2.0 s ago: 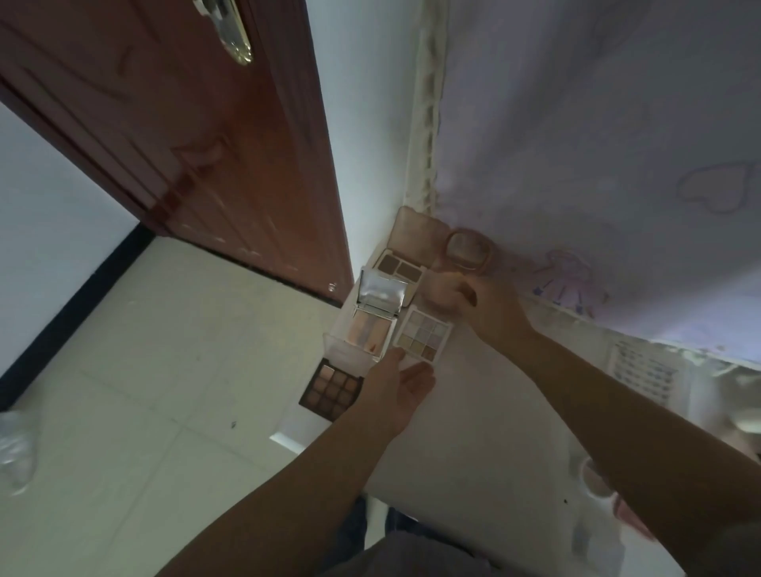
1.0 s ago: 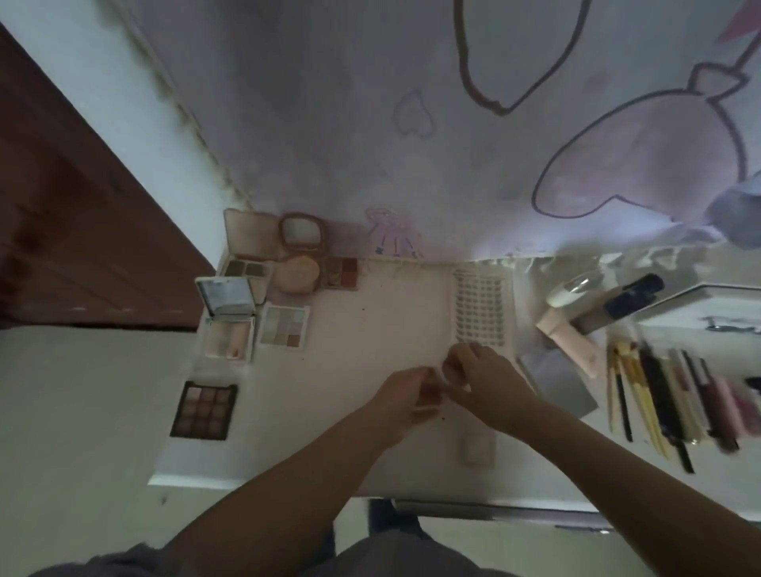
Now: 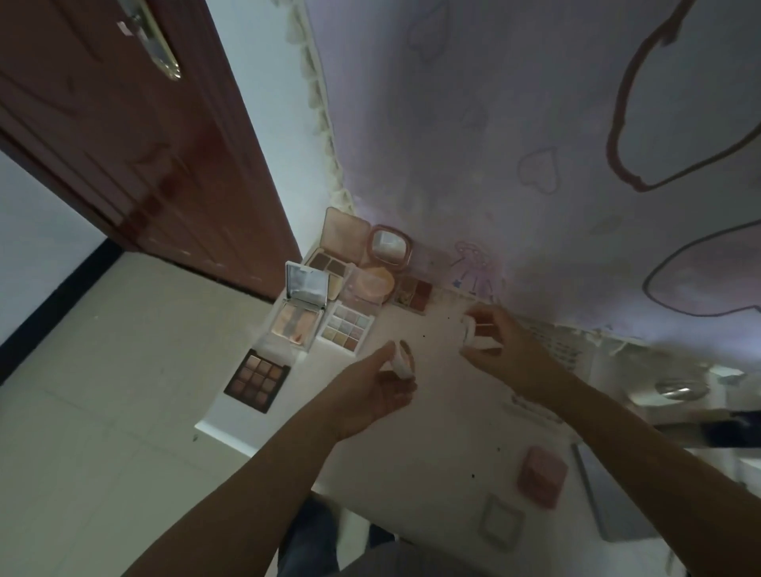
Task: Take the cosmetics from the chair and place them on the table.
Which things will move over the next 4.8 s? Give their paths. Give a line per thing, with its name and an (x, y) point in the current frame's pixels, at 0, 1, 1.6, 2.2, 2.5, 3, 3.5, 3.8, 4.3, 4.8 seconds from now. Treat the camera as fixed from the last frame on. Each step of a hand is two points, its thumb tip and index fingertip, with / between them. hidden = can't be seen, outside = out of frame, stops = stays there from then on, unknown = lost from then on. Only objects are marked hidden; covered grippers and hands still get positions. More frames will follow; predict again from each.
round concealer pot: (403, 359) (386, 350) stops
round concealer lid with lettering: (467, 332) (395, 323) stops
small clear square compact with white powder: (501, 522) (501, 522) (491, 515) (401, 436) (339, 412) (290, 401) (298, 402) stops
pink blush compact: (541, 476) (541, 476) (541, 476) (541, 476) (541, 476) (541, 476) (537, 478) (525, 480) (452, 453) (355, 413)
left hand: (398, 346)/(414, 360) (395, 366)/(378, 355) (483, 486)/(482, 487) (396, 410)/(417, 426) (333, 398)/(347, 405) (293, 419)/(295, 415) (475, 479)/(485, 470) (510, 462)/(526, 464) (442, 425)/(473, 446) (339, 415)/(361, 424)
right hand: (456, 349)/(462, 316) (427, 341)/(428, 330) (486, 548)/(494, 513) (429, 409)/(420, 412) (378, 384)/(372, 378) (332, 371)/(332, 364) (529, 485)/(534, 466) (517, 480)/(526, 467) (460, 469)/(460, 437) (380, 374)/(376, 378)

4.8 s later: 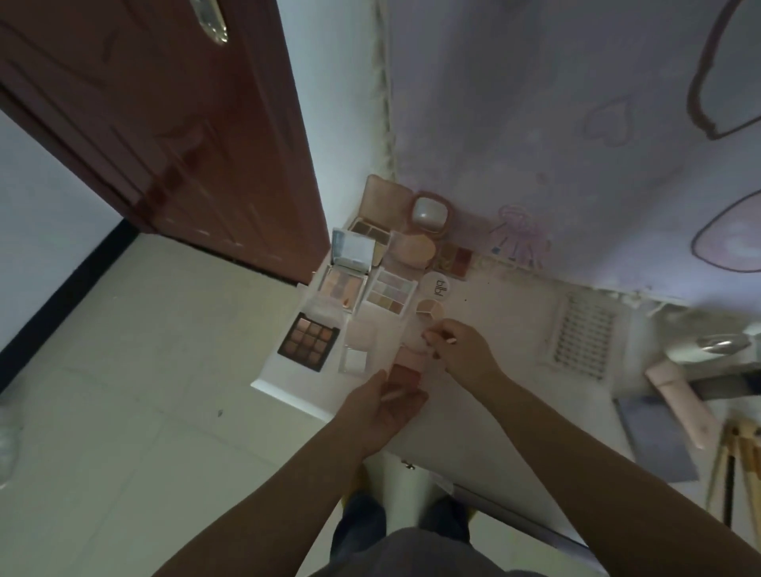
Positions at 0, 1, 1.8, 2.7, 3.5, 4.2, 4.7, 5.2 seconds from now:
pink blush compact: (407, 370) (379, 363) stops
silver rectangular powder compact: (656, 438) (647, 427) (582, 430) (546, 389) (506, 285) stops
clear false eyelash box: (584, 337) (584, 337) (584, 337) (584, 337) (584, 337) (590, 333) (606, 394) (544, 375)
left hand: (391, 372)/(412, 380) (591, 421)/(600, 423) (573, 391)/(609, 425) (535, 356)/(528, 324) (499, 305)/(503, 298) (573, 339)/(563, 327) (645, 406)/(589, 358) (491, 362)/(505, 340)
right hand: (428, 333)/(424, 338) (642, 441)/(648, 437) (601, 445)/(591, 420) (539, 378)/(544, 364) (516, 249)/(497, 241) (609, 373)/(611, 355) (623, 382)/(594, 372) (579, 378)/(546, 370)

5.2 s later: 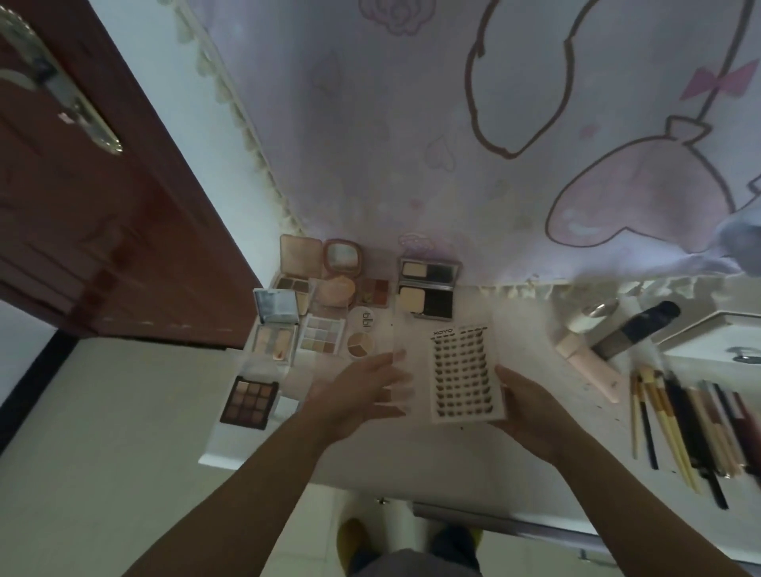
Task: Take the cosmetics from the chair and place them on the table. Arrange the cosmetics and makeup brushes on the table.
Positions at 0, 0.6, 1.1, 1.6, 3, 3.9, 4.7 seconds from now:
clear false eyelash box: (461, 372) (411, 357) (410, 360) (408, 354) stops
pale pink cosmetic tube: (594, 370) (594, 370) (594, 370) (594, 370) (420, 438) (355, 431) (356, 412)
pale pink tube cap: (570, 346) (570, 346) (570, 346) (570, 346) (464, 386) (397, 428) hidden
left hand: (409, 373)/(418, 351) (357, 342)/(360, 334) (331, 332)/(342, 328) (468, 345)/(474, 328) (434, 401)/(441, 417) (345, 424)/(349, 427) (575, 323)/(571, 302)
right hand: (493, 367)/(468, 368) (442, 359)/(439, 353) (442, 362)/(449, 348) (542, 359)/(536, 352) (460, 387)/(452, 382) (403, 421)/(412, 416) (596, 300)/(590, 301)

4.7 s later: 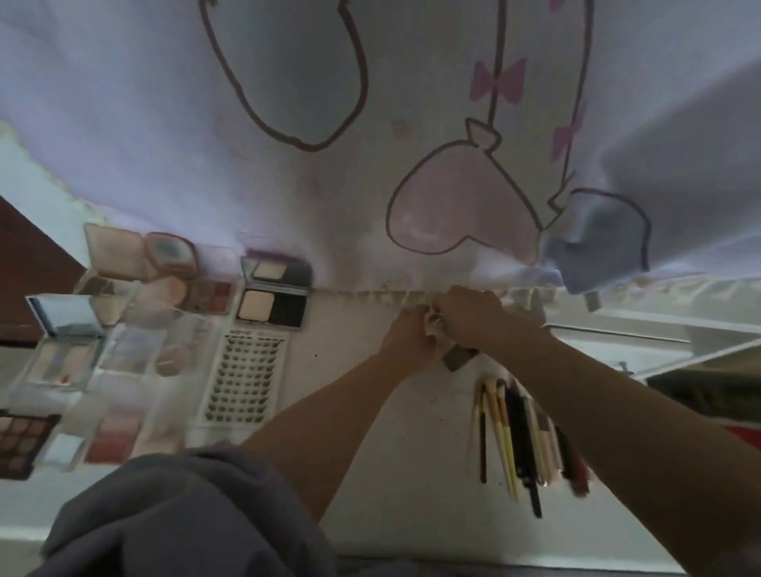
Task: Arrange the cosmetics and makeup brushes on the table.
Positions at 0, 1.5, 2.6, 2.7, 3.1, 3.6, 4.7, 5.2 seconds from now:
white oval bottle: (433, 324) (284, 445) (322, 306) (322, 296) stops
shiny silver bottle cap: hidden (326, 430) (362, 324) (360, 313) (355, 306) stops
dark square foundation bottle: (458, 356) hidden hidden hidden hidden (461, 354) (322, 413) (367, 349)
black square bottle cap: hidden hidden hidden hidden hidden (484, 333) (436, 396) (430, 348)
left hand: (427, 333)/(429, 310) (312, 448)/(311, 422) (329, 316)/(325, 323) (331, 299)/(324, 312) (334, 306)/(314, 294) (449, 373)/(439, 343) (346, 430)/(332, 403) (374, 361)/(368, 346)
right hand: (444, 311)/(441, 311) (322, 403)/(317, 415) (367, 324)/(365, 320) (362, 310)/(363, 307) (358, 306)/(363, 302) (475, 332)/(480, 320) (398, 386)/(421, 405) (418, 352)/(431, 341)

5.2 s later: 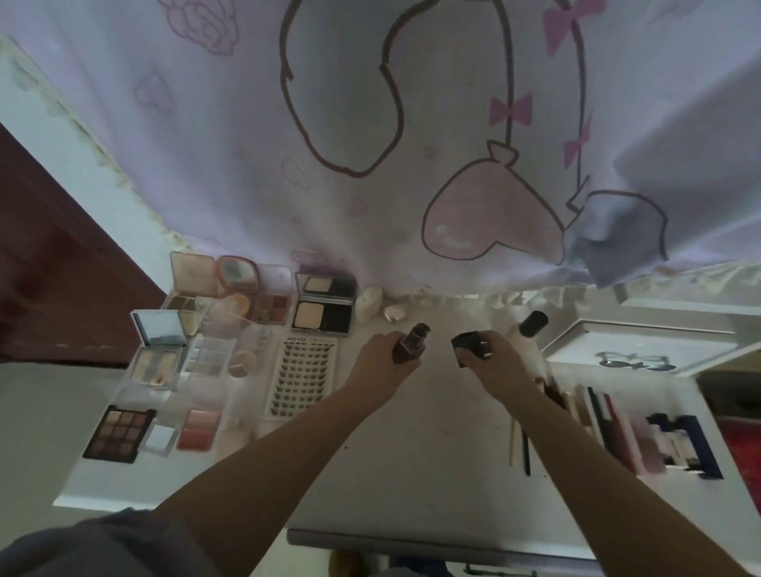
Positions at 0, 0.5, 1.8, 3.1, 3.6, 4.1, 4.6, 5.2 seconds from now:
dark square foundation bottle: (409, 346) (425, 306) stops
black square bottle cap: (467, 346) (453, 313) hidden hidden hidden hidden (444, 314) (444, 314)
beige foundation bottle: (518, 338) (518, 338) (432, 353) (364, 387) (366, 383) (374, 376) (384, 351) (470, 341)
black round cap with applicator wand: (534, 322) (534, 322) (455, 342) (403, 375) (441, 357) (447, 344) (506, 333) (502, 346)
left hand: (416, 358)/(410, 345) (437, 306)/(426, 297) (456, 374)/(448, 376) (385, 411)/(377, 391) (385, 411)/(379, 379) (391, 401)/(384, 373) (400, 370)/(397, 353) (478, 346)/(469, 335)
right hand: (456, 349)/(467, 340) (447, 321)/(455, 308) (447, 318)/(452, 337) (400, 352)/(402, 370) (439, 338)/(438, 355) (446, 325)/(445, 339) (507, 330)/(499, 329) (498, 355)/(498, 343)

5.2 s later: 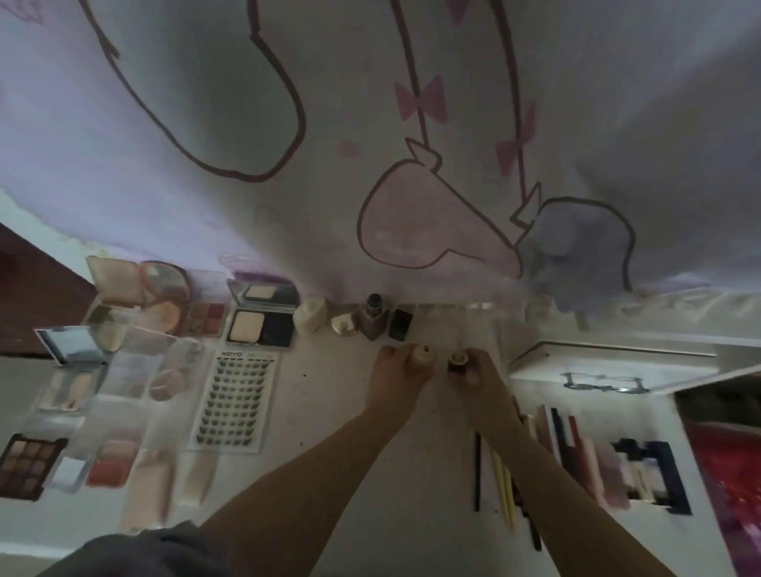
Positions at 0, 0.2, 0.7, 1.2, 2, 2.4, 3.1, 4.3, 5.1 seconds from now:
beige foundation bottle: (421, 358) (424, 344) stops
black round cap with applicator wand: (458, 363) (450, 345) stops
thin wooden makeup brush: hidden hidden hidden (473, 438) (277, 444) (270, 461) stops
thin black makeup brush with gold ferrule: (478, 466) (478, 466) (478, 466) (479, 460) (291, 468) (286, 461) stops
yellow makeup brush with fluffy beige head: (501, 482) (501, 482) (501, 482) (501, 482) (501, 482) (501, 482) (467, 445) hidden (305, 469)
yellow makeup brush with brown head: (509, 488) (509, 488) (509, 488) (509, 488) (509, 488) (509, 488) (501, 459) (321, 502) (321, 502)
slim black makeup pencil: (510, 464) (510, 464) (510, 464) (510, 464) (510, 464) (510, 464) (510, 464) (510, 464) (451, 428)
left hand: (431, 364)/(423, 350) (432, 348)/(421, 328) (427, 389)/(420, 385) (455, 428)/(456, 435) (271, 454)/(264, 457) (347, 449)/(336, 453) (469, 421)/(456, 426) (351, 420)/(340, 416) (436, 430)/(440, 439)
right hand: (453, 373)/(454, 358) (445, 350)/(452, 333) (480, 383)/(470, 375) (481, 436)/(481, 455) (297, 445)/(307, 455) (409, 433)/(413, 447) (489, 420)/(497, 420) (385, 413)/(400, 430) (458, 405)/(457, 418)

